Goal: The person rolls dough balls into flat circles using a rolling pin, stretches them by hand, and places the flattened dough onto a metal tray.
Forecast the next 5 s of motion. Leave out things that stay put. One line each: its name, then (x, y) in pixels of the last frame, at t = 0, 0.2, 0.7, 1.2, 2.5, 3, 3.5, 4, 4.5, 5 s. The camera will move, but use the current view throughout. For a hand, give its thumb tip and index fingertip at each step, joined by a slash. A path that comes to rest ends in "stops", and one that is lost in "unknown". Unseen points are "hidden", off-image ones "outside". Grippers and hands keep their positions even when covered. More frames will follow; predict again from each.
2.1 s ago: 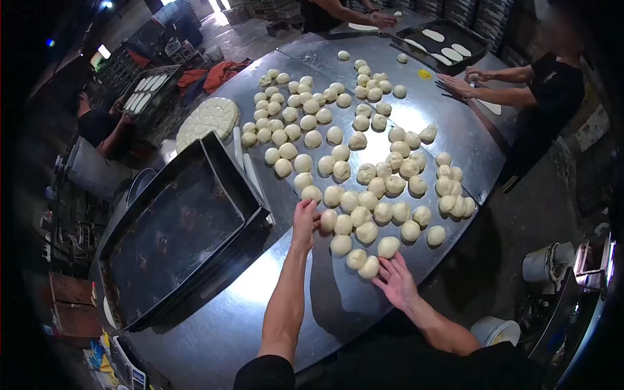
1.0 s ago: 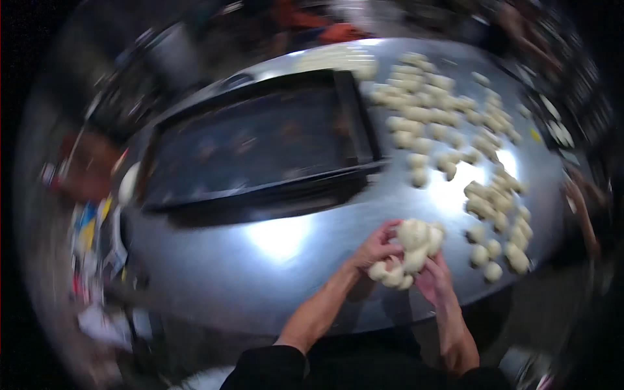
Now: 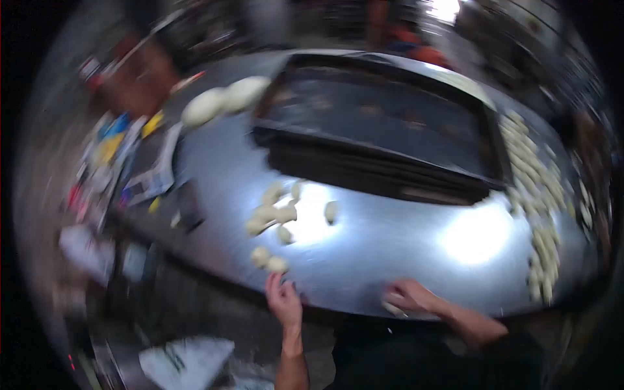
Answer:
bunch of dough balls: (544, 250) (544, 250) (544, 250) (548, 245) (244, 195) (218, 205) stops
left hand: (286, 283)/(279, 273) (346, 265)/(343, 252) (522, 238)/(518, 233) (546, 228)/(545, 218) (220, 202)/(215, 193) (226, 237)/(219, 228) (428, 267)/(432, 251) (455, 267)/(455, 249) (511, 216)/(506, 202) (529, 201)/(526, 196)
right hand: (387, 301)/(389, 297) (395, 272)/(393, 251) (539, 303)/(536, 303) (550, 266)/(548, 263) (253, 176)/(248, 167) (321, 201)/(317, 195) (487, 279)/(484, 274) (523, 228)/(524, 223) (538, 214)/(538, 216) (535, 207)/(537, 202)

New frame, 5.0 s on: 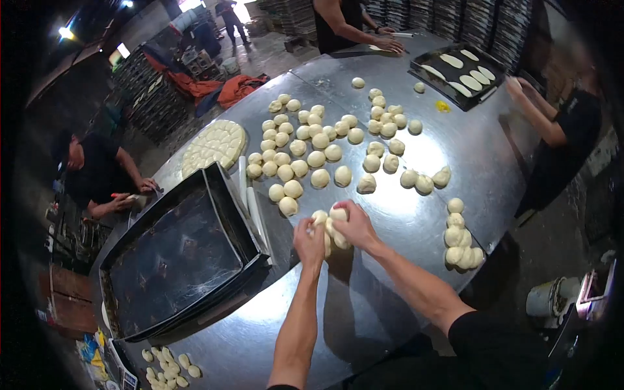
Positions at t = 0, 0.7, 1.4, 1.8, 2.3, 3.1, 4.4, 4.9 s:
small bunch of dough balls: (330, 228) (368, 300) stops
chain of dough balls: (460, 239) (456, 239) (495, 152) (487, 140) stops
clump of three dough balls: (424, 181) (424, 181) (424, 181) (421, 185) (471, 205) stops
small bunch of dough balls: (387, 121) (387, 121) (387, 121) (387, 121) (387, 121) (462, 153) (462, 171) (462, 171)
left hand: (319, 223)/(313, 219) (441, 229)/(429, 213) (498, 146)/(489, 127) (418, 186)/(421, 173) (441, 176)/(435, 165) (459, 157)/(452, 147) (337, 241)/(318, 230) (299, 175)/(278, 166)
right hand: (336, 221)/(340, 206) (472, 252)/(482, 233) (510, 163)/(514, 149) (431, 187)/(428, 177) (471, 179)/(462, 166) (465, 145)/(462, 132) (410, 213)/(409, 188) (306, 172)/(306, 156)

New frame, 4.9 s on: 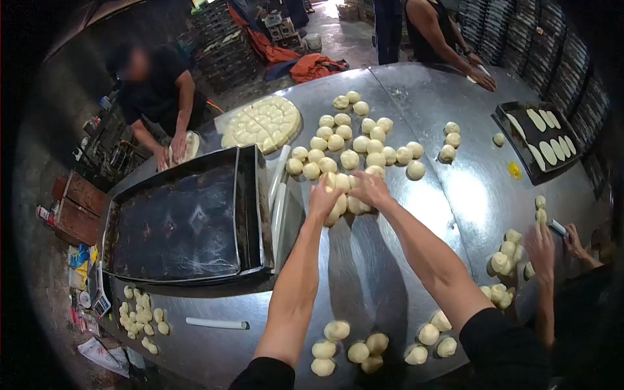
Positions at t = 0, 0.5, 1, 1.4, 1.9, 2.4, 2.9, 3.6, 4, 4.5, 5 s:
white rolling pin: (216, 323) (216, 323) (214, 341) (222, 338) (231, 327) (235, 318) (233, 317) (218, 336) (203, 316) (197, 313) (198, 331)
piece of dough: hidden hidden hidden hidden hidden hidden hidden (153, 331) (155, 331) (167, 361) (160, 355)
bunch of dough balls: (343, 195) (379, 284) (365, 296) (365, 296) (365, 296) (365, 296) (365, 296) hidden hidden hidden hidden
few dough balls: (409, 159) (409, 159) (409, 159) (409, 159) (409, 159) (399, 153) (511, 186) hidden hidden hidden hidden
left hand: (339, 191)/(321, 172) (372, 307)/(376, 295) (241, 339)/(228, 328) (249, 341)/(233, 327) (269, 341)/(257, 321) (274, 331)/(258, 313) (274, 328)/(255, 312) (242, 357)/(224, 344) (161, 332)/(159, 332) (172, 360)/(174, 356) (174, 354)/(181, 350)
right hand: (348, 192)/(354, 173) (416, 293)/(420, 279) (372, 250)/(376, 236) (394, 349)/(396, 351) (394, 294)/(392, 279) (385, 158)/(388, 144) (510, 199)/(519, 186) (245, 356)/(244, 341) (223, 325)/(210, 308) (232, 330)/(231, 316) (224, 344)/(213, 326)

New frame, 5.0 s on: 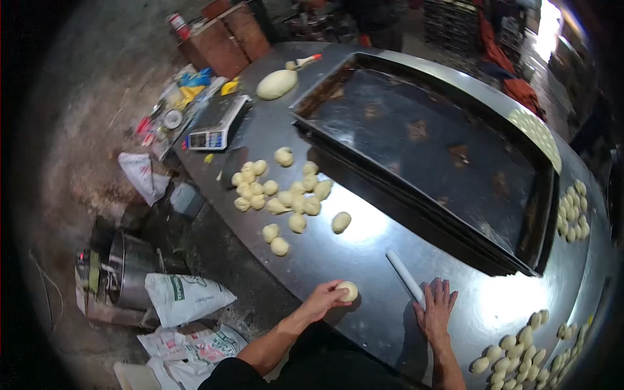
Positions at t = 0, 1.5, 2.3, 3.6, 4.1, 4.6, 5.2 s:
white rolling pin: (408, 280) (393, 209) (393, 209) (393, 209) (385, 261) (367, 301) (362, 308)
piece of dough: (346, 291) (204, 237) (362, 302) (370, 299) (369, 300) (369, 299) (378, 293)
left hand: (347, 289)/(351, 285) (204, 237)/(210, 235) (357, 290)/(361, 281) (364, 327)/(380, 303) (361, 338)/(379, 310) (360, 286)/(361, 266) (362, 291)/(370, 269)
right hand: (421, 307)/(430, 285) (326, 253)/(331, 245) (369, 318)/(381, 302) (394, 233)/(401, 224) (401, 284)/(400, 266) (381, 308)/(390, 294) (366, 327)/(378, 317)

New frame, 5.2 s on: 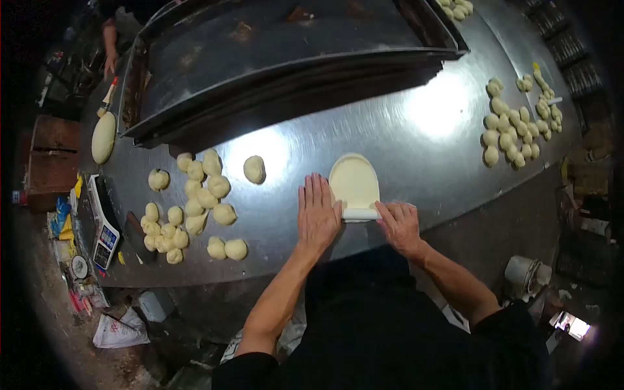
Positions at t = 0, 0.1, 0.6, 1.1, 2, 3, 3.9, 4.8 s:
white rolling pin: (357, 214) (356, 236) (346, 142) (355, 242) (348, 94) stops
piece of dough: (354, 187) (354, 194) (353, 186) (353, 191) (355, 199) (411, 31) (398, 33) (398, 33)
piece of dough: (254, 170) (254, 170) (254, 170) (254, 170) (254, 170) hidden (254, 175) (343, 205)
left hand: (339, 201)/(323, 177) (341, 237)/(329, 212) (332, 118)/(322, 107) (338, 260)/(334, 236) (345, 166)/(345, 162) (400, 7)/(396, 3) (288, 243)/(289, 237) (345, 239)/(338, 208)
right hand: (379, 223)/(378, 205) (382, 239)/(379, 220) (370, 144)/(364, 126) (384, 244)/(382, 227) (365, 176)/(363, 164) (413, 9)/(409, 8) (260, 176)/(244, 173) (346, 236)/(346, 205)

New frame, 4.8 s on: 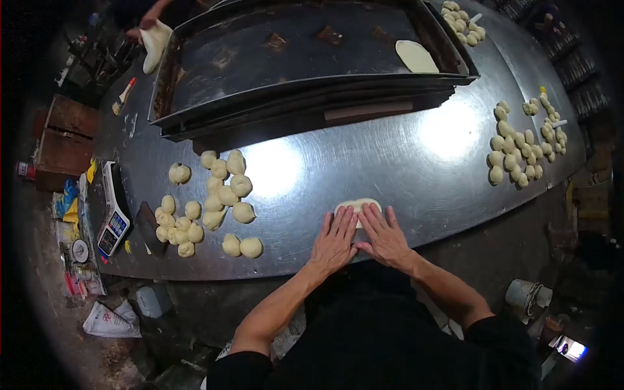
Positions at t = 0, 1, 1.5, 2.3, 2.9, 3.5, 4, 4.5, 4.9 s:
white rolling pin: (369, 111) (363, 215) (356, 177) (357, 160) (364, 246) (360, 179) (365, 233) (363, 147) (351, 111)
piece of dough: (358, 213) (358, 208) (358, 199) (358, 195) (358, 203) (359, 202) (357, 197) (358, 192) (361, 208)
left hand: (358, 245)/(354, 215) (339, 220)/(323, 200) (334, 148)/(322, 129) (336, 138)/(323, 123) (343, 259)/(338, 235) (340, 167)/(330, 149) (348, 234)/(337, 208) (339, 146)/(335, 127) (351, 182)/(351, 178)
right hand: (359, 242)/(361, 212) (373, 221)/(364, 205) (376, 186)/(371, 167) (375, 158)/(371, 140) (393, 249)/(386, 234) (377, 173)/(379, 154) (387, 242)/(384, 225) (379, 130)/(379, 115) (370, 179)/(368, 166)

